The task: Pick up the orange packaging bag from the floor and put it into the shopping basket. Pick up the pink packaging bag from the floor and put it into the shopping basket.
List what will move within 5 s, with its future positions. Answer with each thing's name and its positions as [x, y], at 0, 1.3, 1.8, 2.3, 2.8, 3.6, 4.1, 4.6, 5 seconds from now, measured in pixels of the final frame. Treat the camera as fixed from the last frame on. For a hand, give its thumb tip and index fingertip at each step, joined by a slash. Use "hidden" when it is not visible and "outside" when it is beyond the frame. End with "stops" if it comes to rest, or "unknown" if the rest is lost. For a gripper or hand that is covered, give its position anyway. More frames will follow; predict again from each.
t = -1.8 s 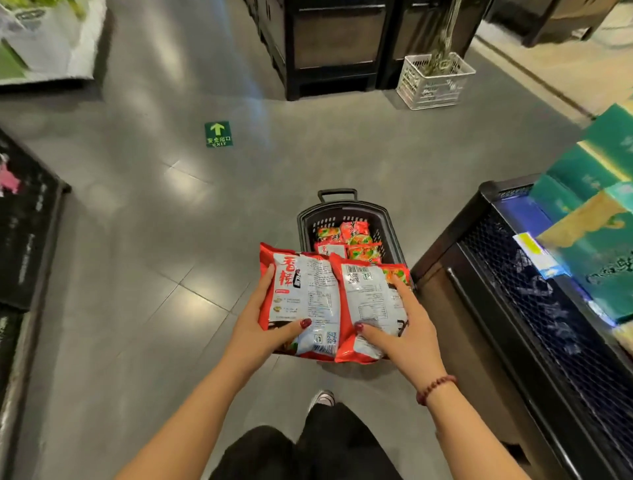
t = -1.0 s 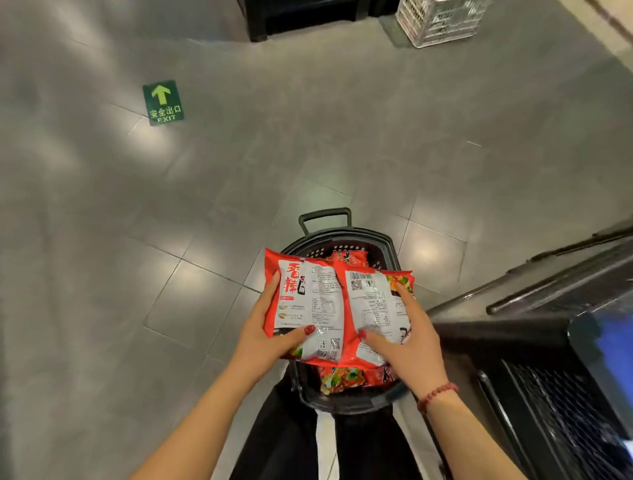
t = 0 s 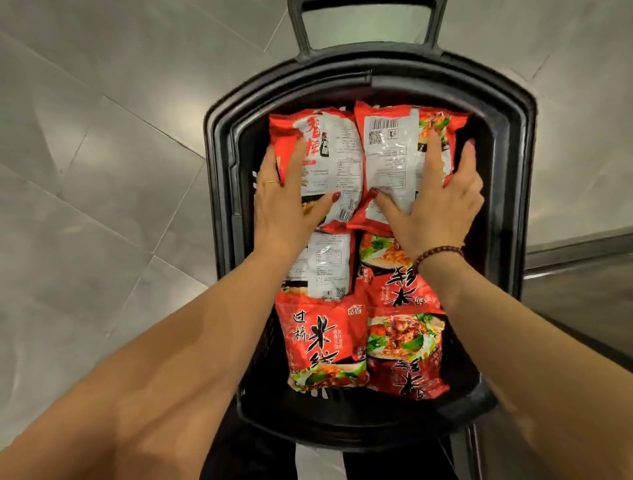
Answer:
orange-red noodle packet: [405, 163] [408, 188] [408, 188] hidden hidden hidden hidden hidden hidden
left hand: [328, 191]/[294, 139] outside/[417, 439] unknown
right hand: [379, 189]/[439, 132] outside unknown

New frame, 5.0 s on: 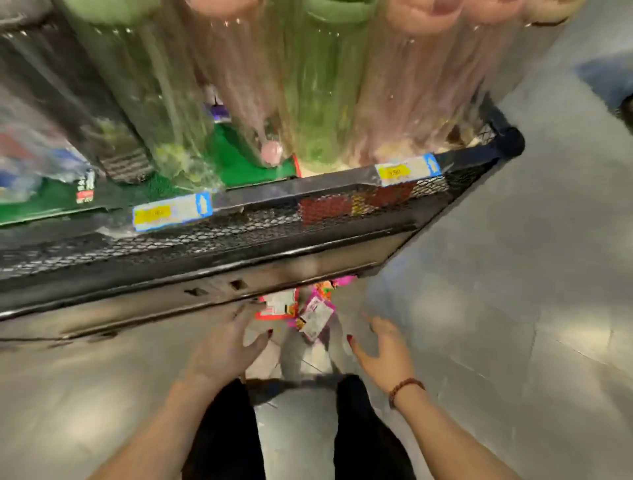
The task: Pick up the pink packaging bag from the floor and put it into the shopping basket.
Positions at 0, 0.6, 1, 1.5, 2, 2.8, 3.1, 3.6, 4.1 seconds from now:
pink noodle packet: [315, 318] [315, 318] [312, 316] [311, 318] [295, 338] [282, 338] [273, 340] [251, 364] outside
pink noodle packet: [332, 286] [332, 286] [332, 286] [332, 286] [332, 286] [328, 283] [320, 312] [299, 336] [241, 447]
left hand: [268, 334]/[264, 314] [297, 349]/[284, 337] [294, 351]/[285, 336] [293, 347]/[286, 333] [298, 347]/[284, 324] [284, 345]/[275, 329] [273, 347]/[265, 332] [254, 372]/[239, 359] outside
right hand: [352, 344]/[358, 324] [321, 334]/[325, 316] [311, 330]/[322, 307] [322, 323]/[325, 311] [309, 329]/[304, 321] [326, 297]/[331, 278] [322, 327]/[323, 307] [305, 353]/[298, 331] [256, 458]/[235, 440]

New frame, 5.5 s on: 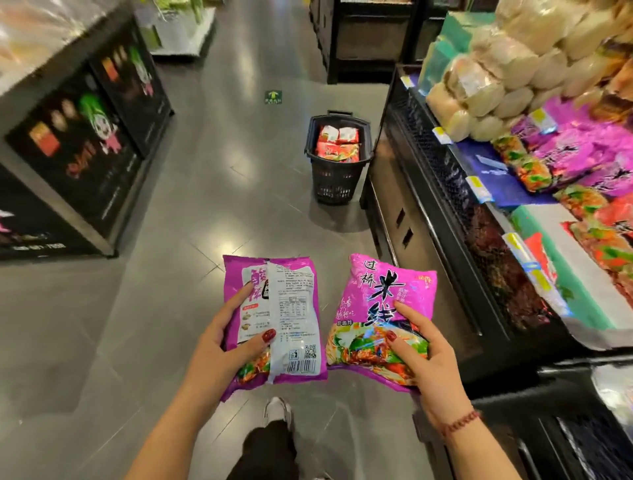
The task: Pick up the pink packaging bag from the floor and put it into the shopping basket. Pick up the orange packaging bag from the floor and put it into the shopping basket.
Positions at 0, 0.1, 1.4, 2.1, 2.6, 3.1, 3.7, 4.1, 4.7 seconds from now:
pink noodle packet: [274, 322] [275, 277] [311, 76] [324, 74] [330, 121] [331, 136] stops
pink noodle packet: [382, 322] [370, 277] [353, 77] [356, 78] [353, 126] [350, 140] stops
left hand: [270, 336]/[252, 287] [270, 286]/[254, 247] [310, 77]/[304, 62] [323, 73]/[318, 64] [329, 121]/[328, 114] [332, 138]/[332, 129] [332, 135]/[335, 131] [334, 88]/[339, 91] [360, 89]/[374, 93]
right hand: [383, 337]/[394, 307] [372, 289]/[382, 267] [354, 81]/[357, 67] [357, 76]/[359, 69] [351, 126]/[353, 118] [344, 140]/[348, 133] [342, 137]/[347, 133] [342, 104]/[350, 105] [351, 115]/[364, 116]

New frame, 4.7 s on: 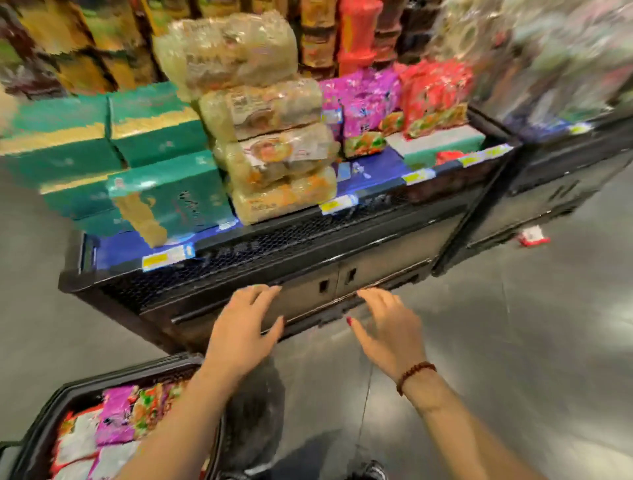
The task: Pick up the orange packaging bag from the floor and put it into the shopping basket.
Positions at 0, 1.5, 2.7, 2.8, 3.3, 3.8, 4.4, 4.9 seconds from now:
orange-red noodle packet: [532, 236] [532, 236] [532, 236] [532, 236] [532, 236] [532, 235] [530, 238] [622, 217]
left hand: [282, 318]/[276, 292] [610, 173]/[600, 172] outside outside [608, 180]/[606, 172] [547, 235]/[547, 224] [546, 231]/[544, 222] [628, 209]/[607, 201]
right hand: [350, 324]/[358, 296] outside outside outside [603, 211]/[600, 210] [542, 236]/[542, 232] [543, 239]/[543, 236] outside

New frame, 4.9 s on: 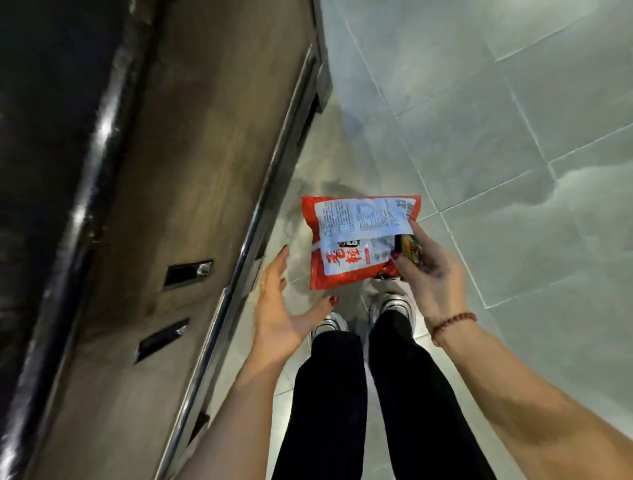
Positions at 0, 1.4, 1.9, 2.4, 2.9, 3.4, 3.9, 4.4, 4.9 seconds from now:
orange-red noodle packet: [360, 240] hidden hidden hidden hidden hidden outside outside outside

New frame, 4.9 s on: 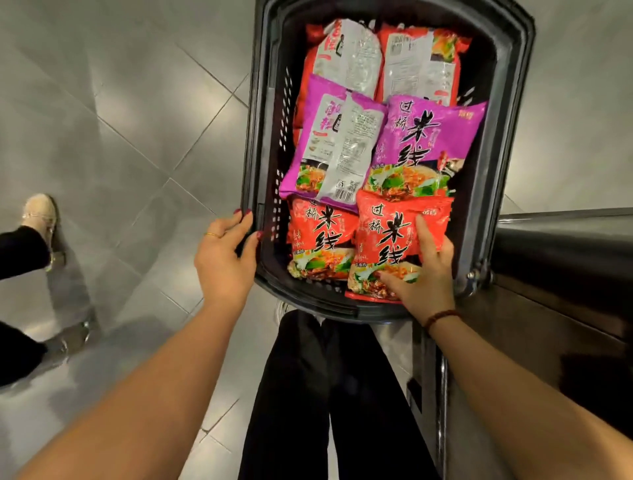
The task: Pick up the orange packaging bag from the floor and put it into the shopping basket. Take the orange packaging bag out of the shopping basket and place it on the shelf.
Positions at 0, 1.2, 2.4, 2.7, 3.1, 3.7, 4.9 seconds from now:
orange-red noodle packet: [398, 245] [419, 234] stops
black shopping basket: [381, 153] [381, 153] [381, 153] [381, 153] [381, 153] [358, 167] [276, 296]
left hand: [254, 236]/[247, 213] outside unknown
right hand: [378, 274]/[419, 216] outside outside outside/[318, 14] [273, 84]/[258, 151] [283, 119]/[248, 172] [167, 310]/[118, 378]

